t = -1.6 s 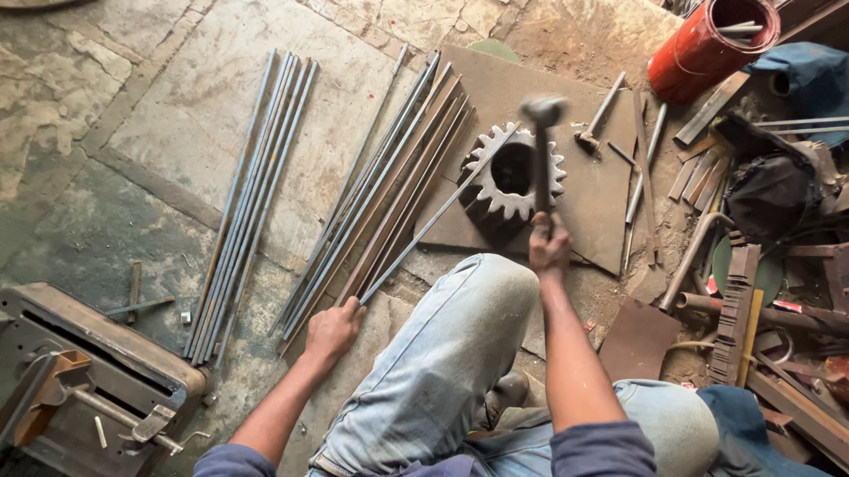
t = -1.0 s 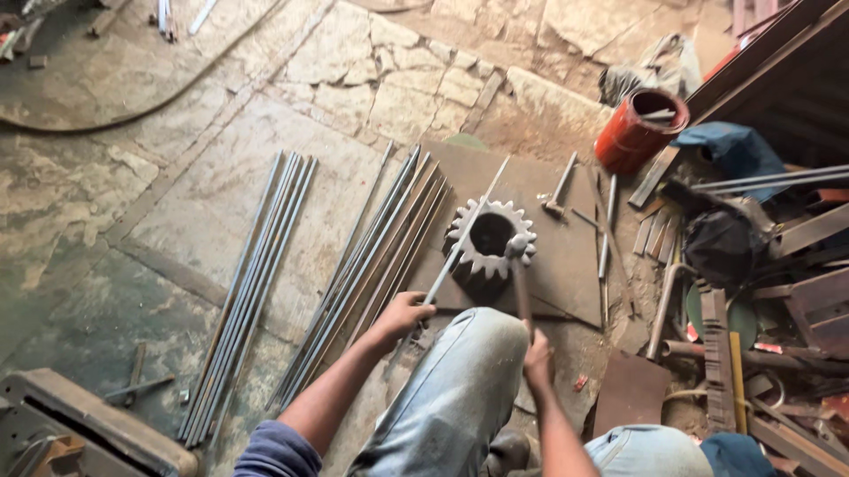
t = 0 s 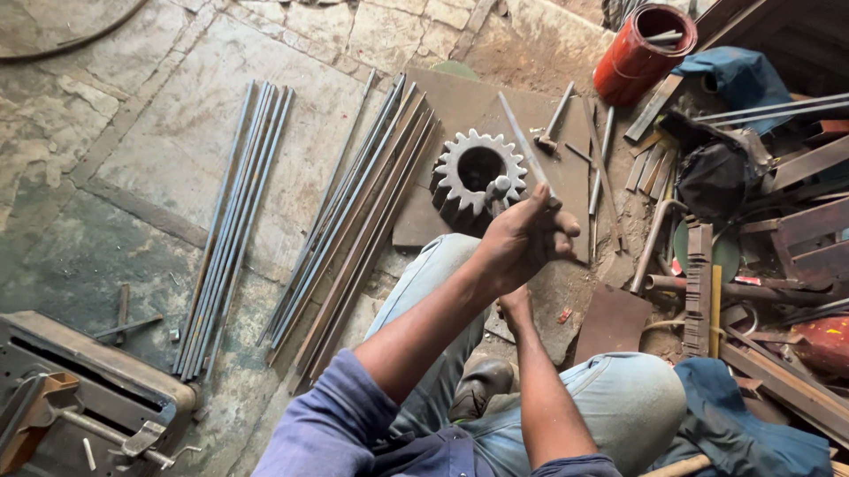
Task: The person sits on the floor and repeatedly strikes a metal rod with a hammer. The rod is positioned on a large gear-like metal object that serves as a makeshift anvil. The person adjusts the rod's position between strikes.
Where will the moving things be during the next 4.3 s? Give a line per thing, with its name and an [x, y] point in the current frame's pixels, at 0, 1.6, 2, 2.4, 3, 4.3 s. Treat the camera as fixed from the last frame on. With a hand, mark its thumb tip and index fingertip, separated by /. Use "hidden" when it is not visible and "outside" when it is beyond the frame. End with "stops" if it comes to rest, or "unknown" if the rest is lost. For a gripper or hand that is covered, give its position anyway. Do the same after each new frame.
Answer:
hammer with wooden handle: [499, 207] [540, 166] [504, 207] [506, 227] stops
thin steel rod: [527, 150] [505, 108] [501, 103] [450, 189] outside [478, 175]
left hand: [535, 187]/[555, 205] [450, 200]/[448, 217] [443, 206]/[439, 222] [366, 344]/[365, 343] [438, 149]/[432, 149] [486, 171]/[483, 186]
right hand: [500, 280]/[500, 292] [536, 218]/[523, 238] [514, 246]/[515, 270] [515, 257]/[511, 291] [519, 250]/[517, 285] [517, 249]/[514, 284]

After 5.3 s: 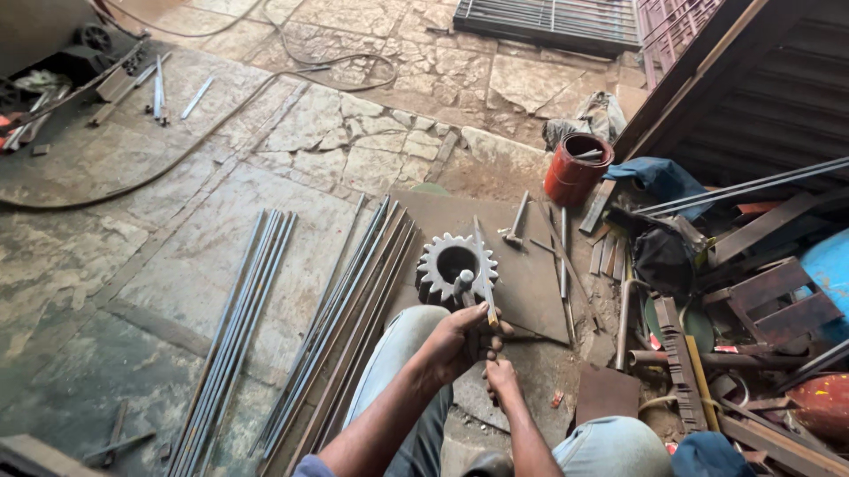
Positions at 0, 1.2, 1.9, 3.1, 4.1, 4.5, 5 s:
left hand: [481, 304]/[494, 317] [478, 308]/[503, 305] [483, 297]/[498, 315] [511, 333]/[498, 320] [504, 346]/[499, 329] [499, 336]/[504, 323] [495, 334]/[501, 321]
right hand: [487, 353]/[485, 376] [474, 362]/[481, 357] [478, 357]/[486, 362] [471, 367]/[484, 359] [472, 370]/[486, 361] [470, 374]/[486, 351] [471, 377]/[487, 352]

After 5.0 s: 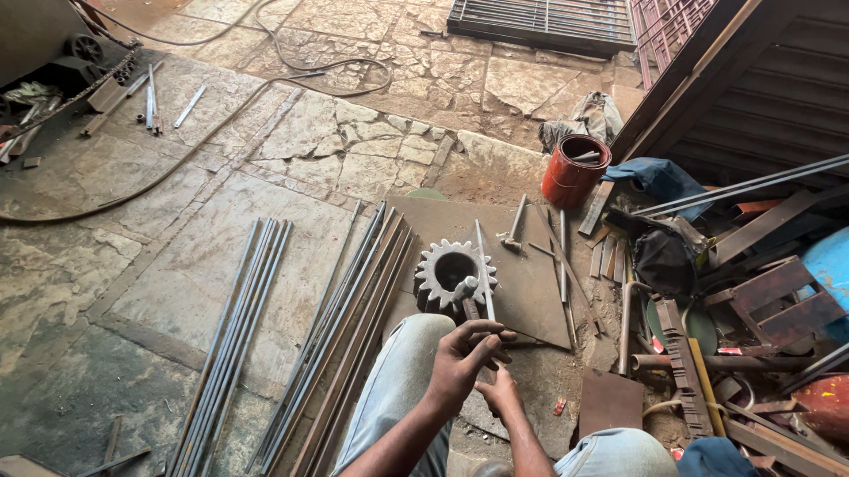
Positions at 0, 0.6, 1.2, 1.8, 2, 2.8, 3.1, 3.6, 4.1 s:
hammer with wooden handle: [471, 310] [469, 311] [470, 314] [470, 312] [471, 309] [471, 311] [472, 312] [473, 325] [467, 334]
left hand: [495, 341]/[501, 328] [495, 344]/[501, 331] [496, 345]/[502, 336] [498, 341]/[503, 325] [494, 339]/[499, 323] [492, 342]/[498, 326] [489, 335]/[487, 328] [495, 329]/[520, 323] [487, 301]/[522, 302]
right hand: [473, 382]/[489, 356] [471, 384]/[488, 357] [475, 387]/[487, 368] [473, 382]/[490, 357] [472, 381]/[488, 358] [473, 385]/[488, 360] [478, 381]/[484, 381] [477, 380]/[483, 371] [480, 407]/[489, 407]

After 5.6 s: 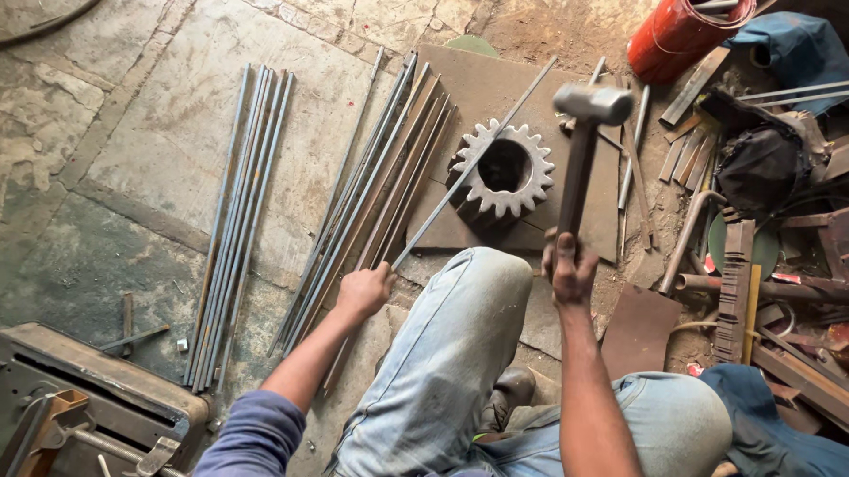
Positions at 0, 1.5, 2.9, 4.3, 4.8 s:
hammer with wooden handle: [577, 172] [514, 197] [527, 226] [565, 199] [542, 220]
thin steel rod: [472, 164] [547, 150] [483, 156] [440, 226] [549, 186]
left hand: [395, 276]/[384, 276] [549, 182]/[577, 208] [424, 230]/[416, 234] [375, 303]/[368, 307] [536, 228]/[559, 232]
right hand: [565, 237]/[545, 242] [508, 281]/[510, 278] [530, 269]/[520, 281] [560, 223]/[556, 250] [529, 270]/[528, 275]

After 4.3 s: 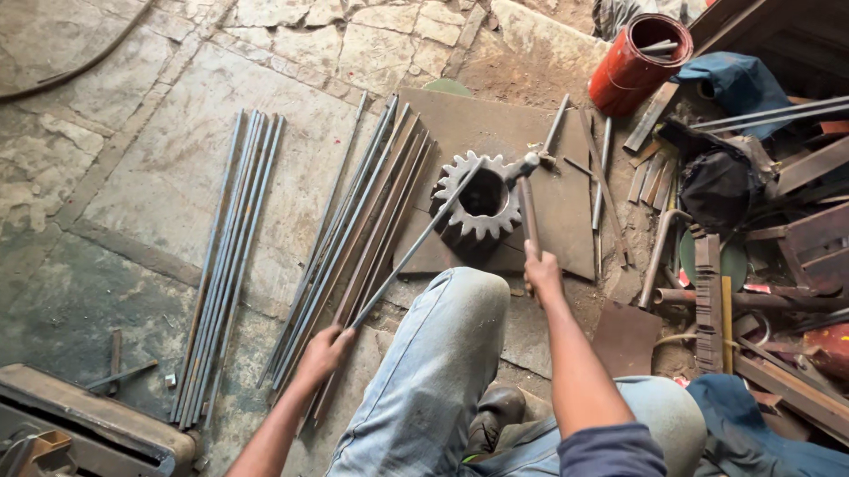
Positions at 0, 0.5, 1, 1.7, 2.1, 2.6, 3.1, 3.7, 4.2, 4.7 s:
hammer with wooden handle: [529, 216] [510, 237] [500, 230] [509, 233] [534, 177] [525, 233] [505, 235] [507, 234] [496, 236] [497, 241]
thin steel rod: [414, 248] [504, 204] [539, 170] [460, 181] [412, 245] [387, 255] hidden hidden hidden hidden
thin steel rod: [247, 268] [247, 268] [247, 268] [247, 268] [247, 268] [247, 268] [247, 268] [246, 240] [292, 218] [459, 195]
left hand: [354, 326]/[348, 331] [494, 243]/[517, 245] [549, 215]/[572, 241] [416, 265]/[411, 284] [336, 346]/[332, 368] [326, 368]/[323, 380] [313, 326]/[298, 317] [227, 335]/[225, 334] [287, 329]/[283, 330] [440, 251]/[445, 249]
right hand: [527, 239]/[526, 265] [500, 285]/[501, 290] [541, 285]/[538, 276] [510, 267]/[502, 285] [528, 234]/[520, 240] [518, 269]/[523, 277] [507, 288]/[514, 282] [514, 292]/[520, 281] [499, 289]/[498, 280] [493, 290]/[495, 286]

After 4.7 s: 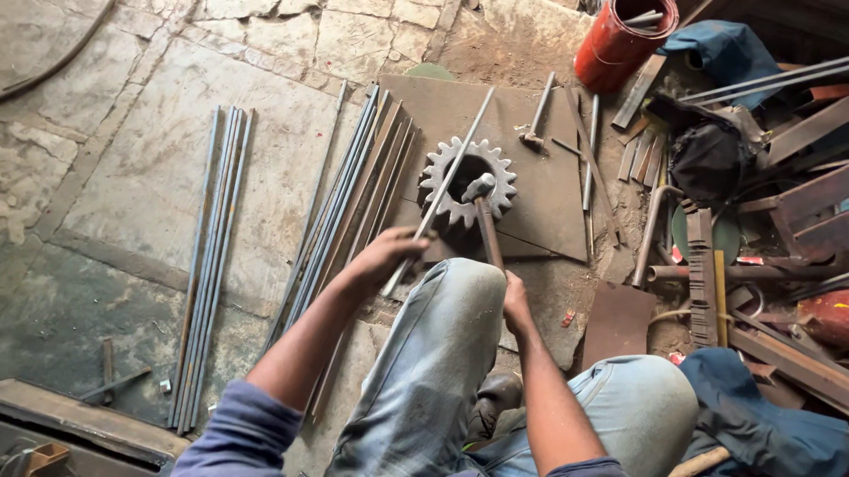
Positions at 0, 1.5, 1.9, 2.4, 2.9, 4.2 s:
hammer with wooden handle: [488, 232] [528, 181] [491, 180] [498, 171] [506, 232] [497, 235]
thin steel rod: [443, 187] [458, 145] [470, 127] [450, 170] [461, 216] [473, 172]
left hand: [426, 246]/[433, 243] [395, 247]/[394, 261] [408, 237]/[406, 250] [382, 292]/[383, 306] [409, 287]/[416, 306] [413, 244]/[408, 265]
right hand: [485, 282]/[488, 278] [522, 240]/[511, 248] [497, 217]/[498, 221] [506, 216]/[513, 221] [511, 269]/[512, 282] [502, 283]/[499, 291]

